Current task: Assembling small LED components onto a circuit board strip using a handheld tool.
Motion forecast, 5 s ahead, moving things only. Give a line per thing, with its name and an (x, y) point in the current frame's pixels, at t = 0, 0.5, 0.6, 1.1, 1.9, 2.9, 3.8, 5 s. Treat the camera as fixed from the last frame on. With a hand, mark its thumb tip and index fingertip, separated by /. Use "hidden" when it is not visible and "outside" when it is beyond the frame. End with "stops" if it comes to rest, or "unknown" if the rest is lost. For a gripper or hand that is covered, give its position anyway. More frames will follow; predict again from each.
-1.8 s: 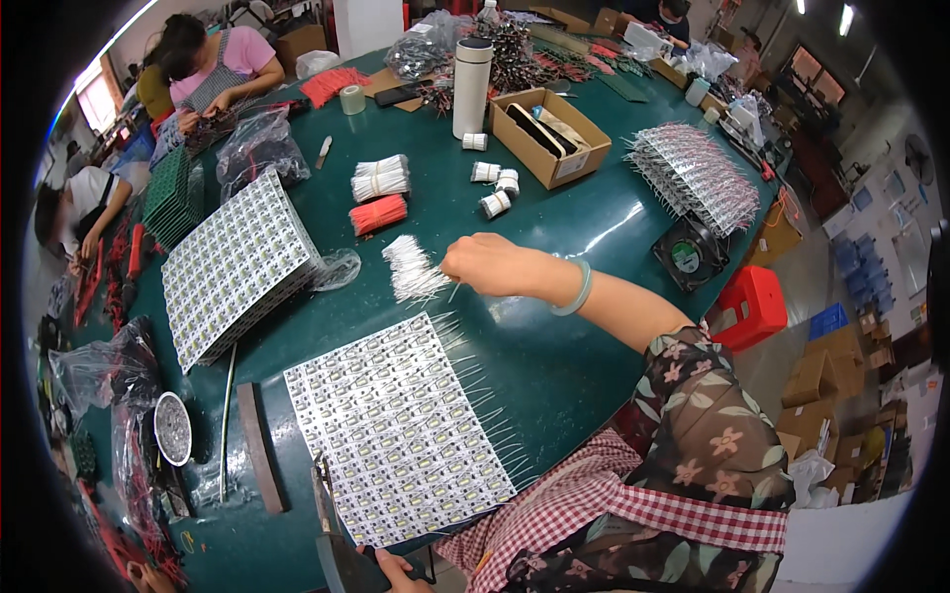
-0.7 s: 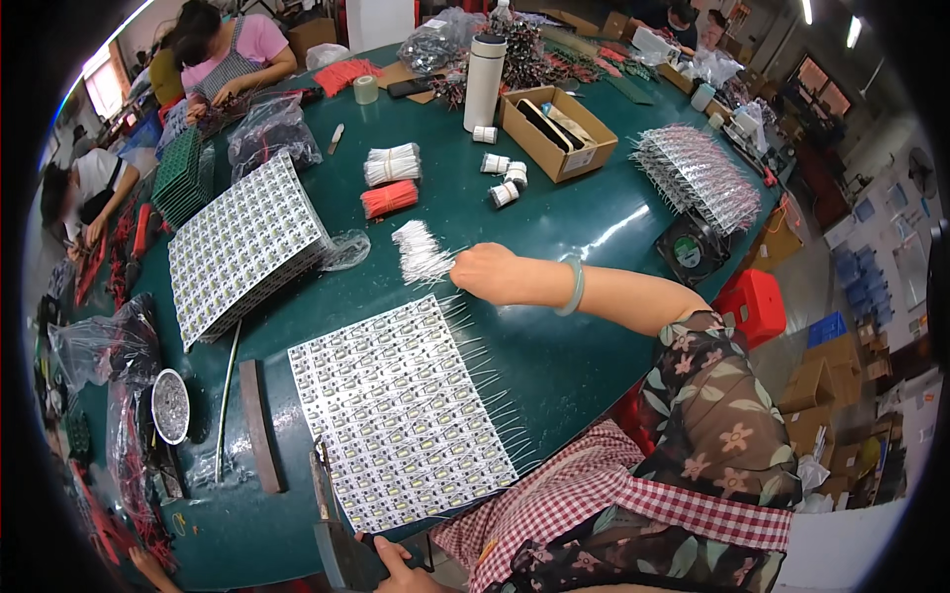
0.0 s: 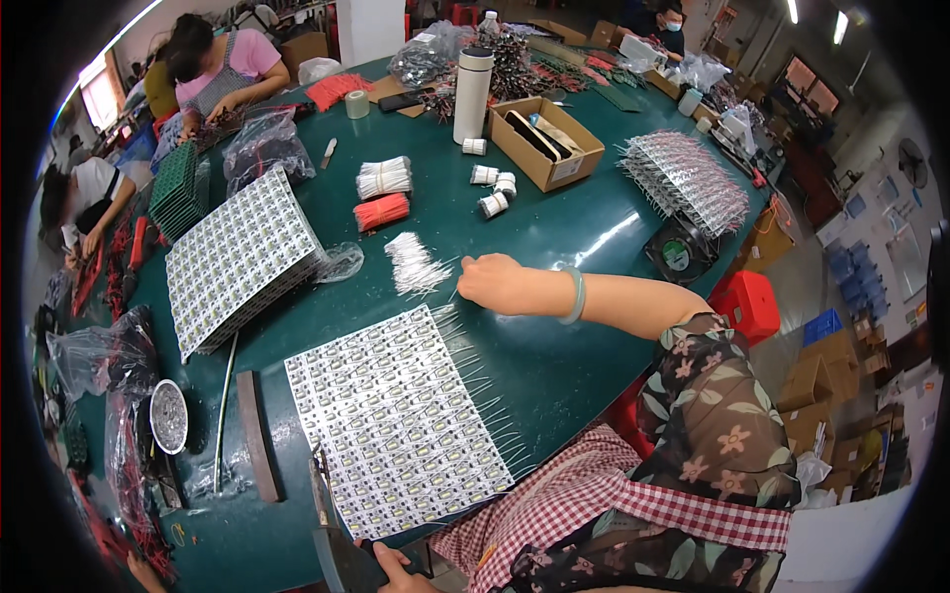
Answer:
teal soldering gun: (338, 551) (347, 552) (353, 551) (383, 556) (391, 548) (392, 559) (392, 551) (402, 561)
small bunch of short white wires: (456, 286) (418, 336) (392, 387) (364, 452) (366, 451) (367, 457) (368, 457) (371, 464)
left hand: (377, 543)/(343, 536) (385, 547)/(356, 543) (391, 545)/(360, 542) (410, 553)/(387, 550) (419, 545)/(401, 548) (417, 553)/(405, 554) (413, 550)/(400, 550) (426, 558)/(412, 559)
right hand: (486, 293)/(481, 292) (437, 327)/(425, 328) (411, 380)/(399, 381) (386, 441)/(373, 446) (387, 440)/(372, 444) (392, 451)/(375, 451) (391, 453)/(375, 452) (395, 456)/(379, 458)

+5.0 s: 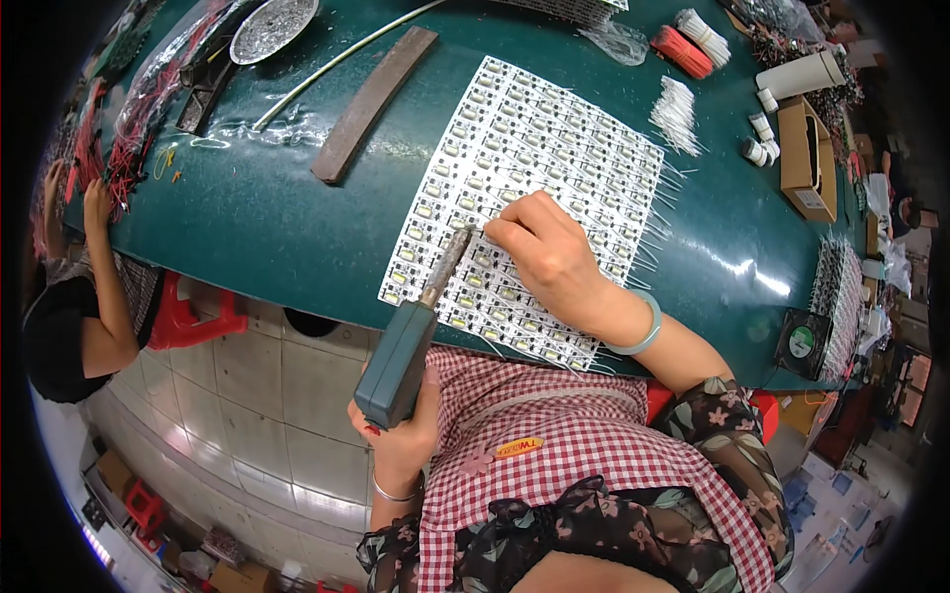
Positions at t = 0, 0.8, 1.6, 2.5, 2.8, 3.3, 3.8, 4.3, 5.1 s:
teal soldering gun: (401, 354) (395, 364) (401, 363) (395, 362) (401, 360) (387, 368) (358, 352) (362, 337) (360, 325)
left hand: (430, 371)/(413, 360) (430, 376)/(411, 367) (427, 378)/(413, 369) (427, 378)/(410, 371) (428, 376)/(412, 368) (423, 381)/(404, 370) (396, 365)/(374, 347) (397, 352)/(374, 331) (410, 344)/(383, 326)
right hand: (512, 244)/(497, 231) (509, 242)/(495, 228) (502, 258)/(492, 242) (500, 256)/(491, 245) (497, 250)/(491, 243) (493, 252)/(487, 245) (643, 186)/(642, 176) (680, 171)/(686, 167) (656, 145)/(661, 140)

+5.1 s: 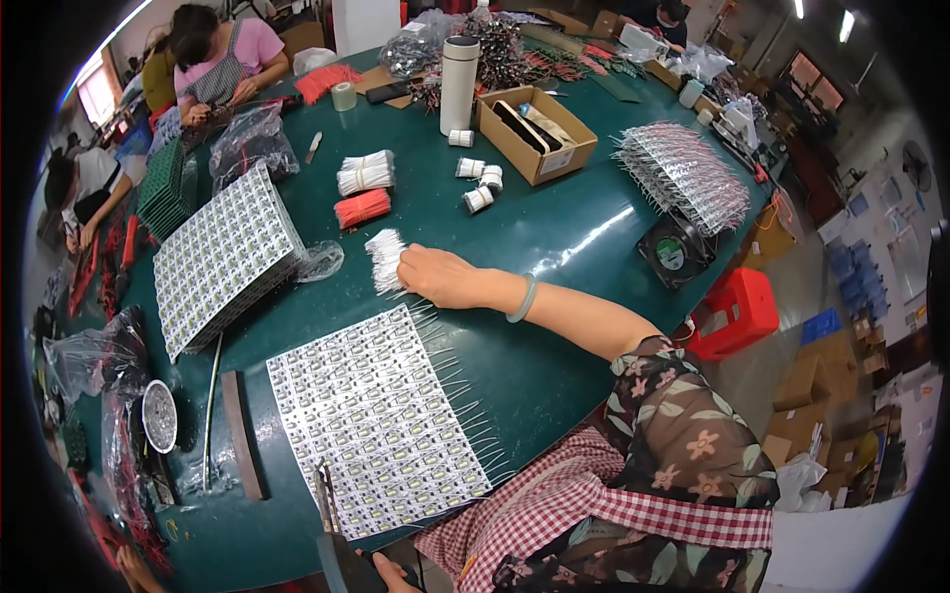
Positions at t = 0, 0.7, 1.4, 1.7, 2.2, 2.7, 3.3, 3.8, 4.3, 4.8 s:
teal soldering gun: (338, 560) (350, 558) (350, 564) (348, 567) (349, 566) (361, 568) (352, 586) (384, 578) (389, 569) (393, 578)
small bunch of short white wires: (399, 276) (414, 257) (432, 273) (433, 280) (434, 275) (438, 269) (359, 429) (356, 476) stops
left hand: (371, 553)/(356, 551) (377, 553)/(357, 551) (376, 556)/(354, 552) (373, 559)/(355, 555) (375, 557)/(356, 554) (383, 561)/(363, 561) (391, 578)/(352, 570) (411, 570)/(392, 568) (410, 566)/(397, 566) (416, 571)/(399, 570)
right hand: (413, 286)/(411, 281) (420, 254)/(420, 248) (453, 266)/(445, 271) (452, 271)/(443, 274) (453, 263)/(449, 268) (448, 258)/(445, 261) (375, 419)/(360, 427) (379, 465)/(363, 472) (376, 470)/(363, 473) (375, 471)/(361, 472)

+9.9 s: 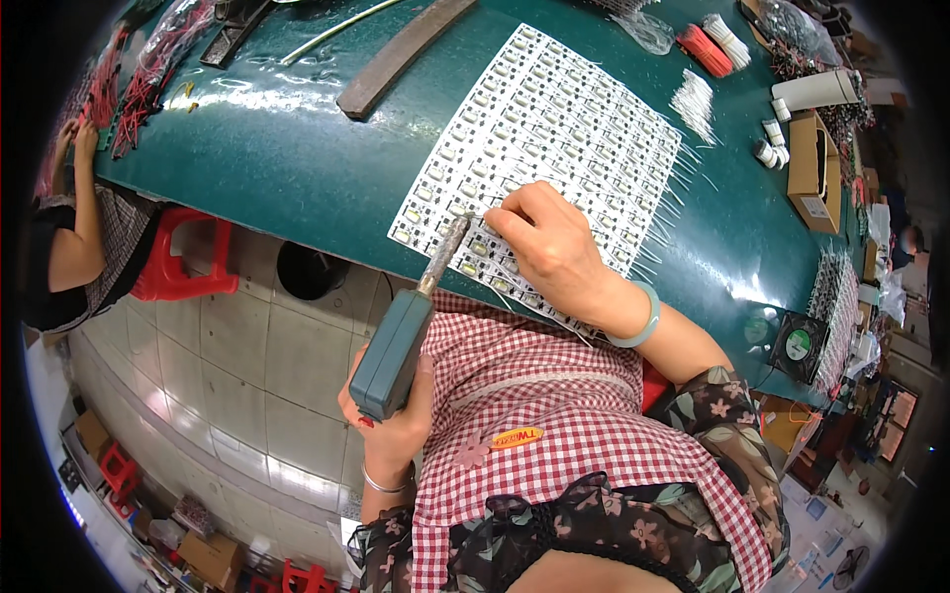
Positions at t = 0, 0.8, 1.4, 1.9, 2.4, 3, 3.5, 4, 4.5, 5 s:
teal soldering gun: (395, 344) (379, 352) (387, 352) (393, 349) (377, 357) (348, 342) (167, 368) hidden (104, 378) (136, 346)
left hand: (422, 359)/(407, 347) (417, 368)/(391, 344) (417, 368)/(399, 356) (420, 365)/(403, 354) (413, 369)/(396, 355) (396, 351)/(365, 328) (225, 359)/(204, 340) (155, 403)/(134, 386) (185, 374)/(167, 367) (204, 353)/(190, 356)
right hand: (511, 234)/(499, 220) (508, 235)/(498, 223) (504, 248)/(497, 239) (501, 251)/(493, 241) (493, 250)/(487, 241) (539, 247)/(535, 225) (701, 181)/(705, 174) (683, 150)/(688, 145) (699, 149)/(703, 148) (698, 150)/(702, 149)

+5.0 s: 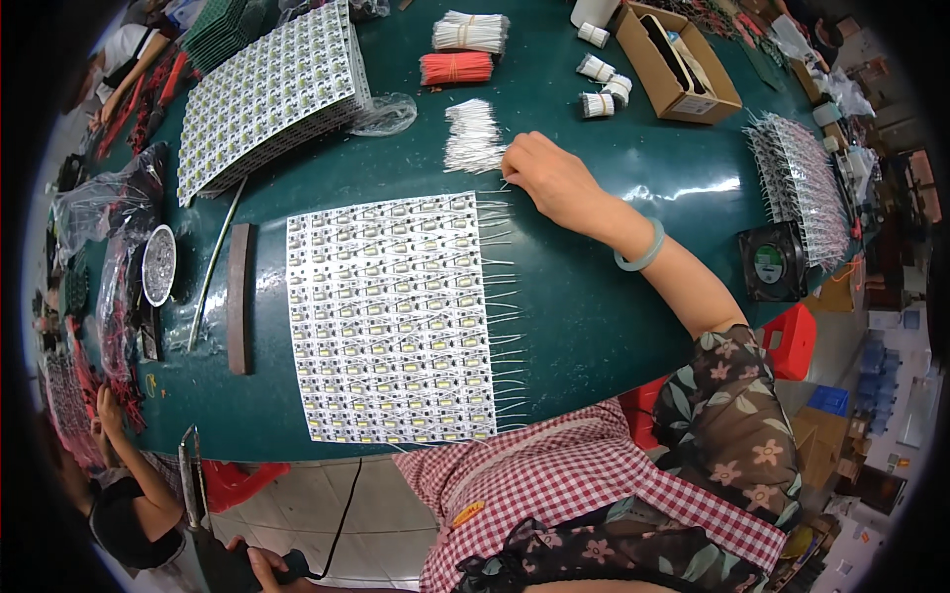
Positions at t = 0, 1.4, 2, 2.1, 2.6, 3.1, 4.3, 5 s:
teal soldering gun: (218, 556) (249, 552) (320, 515) (326, 520) (372, 512) (379, 503) (383, 510) (389, 503)
small bunch of short white wires: (503, 181) (489, 188) (401, 324) (376, 385) (364, 406) stops
left hand: (250, 547)/(247, 550) (275, 540)/(267, 541) (356, 513)/(324, 497) (364, 516)/(328, 501) (400, 512)/(386, 507) (402, 505)/(385, 500) (409, 509)/(392, 505) (412, 507)/(399, 503)
right hand: (512, 176)/(514, 172) (497, 185)/(501, 183) (415, 322)/(406, 318) (390, 379)/(378, 379) (388, 401)/(375, 405) (387, 398)/(372, 402) (377, 409)/(368, 413) (383, 406)/(371, 410)

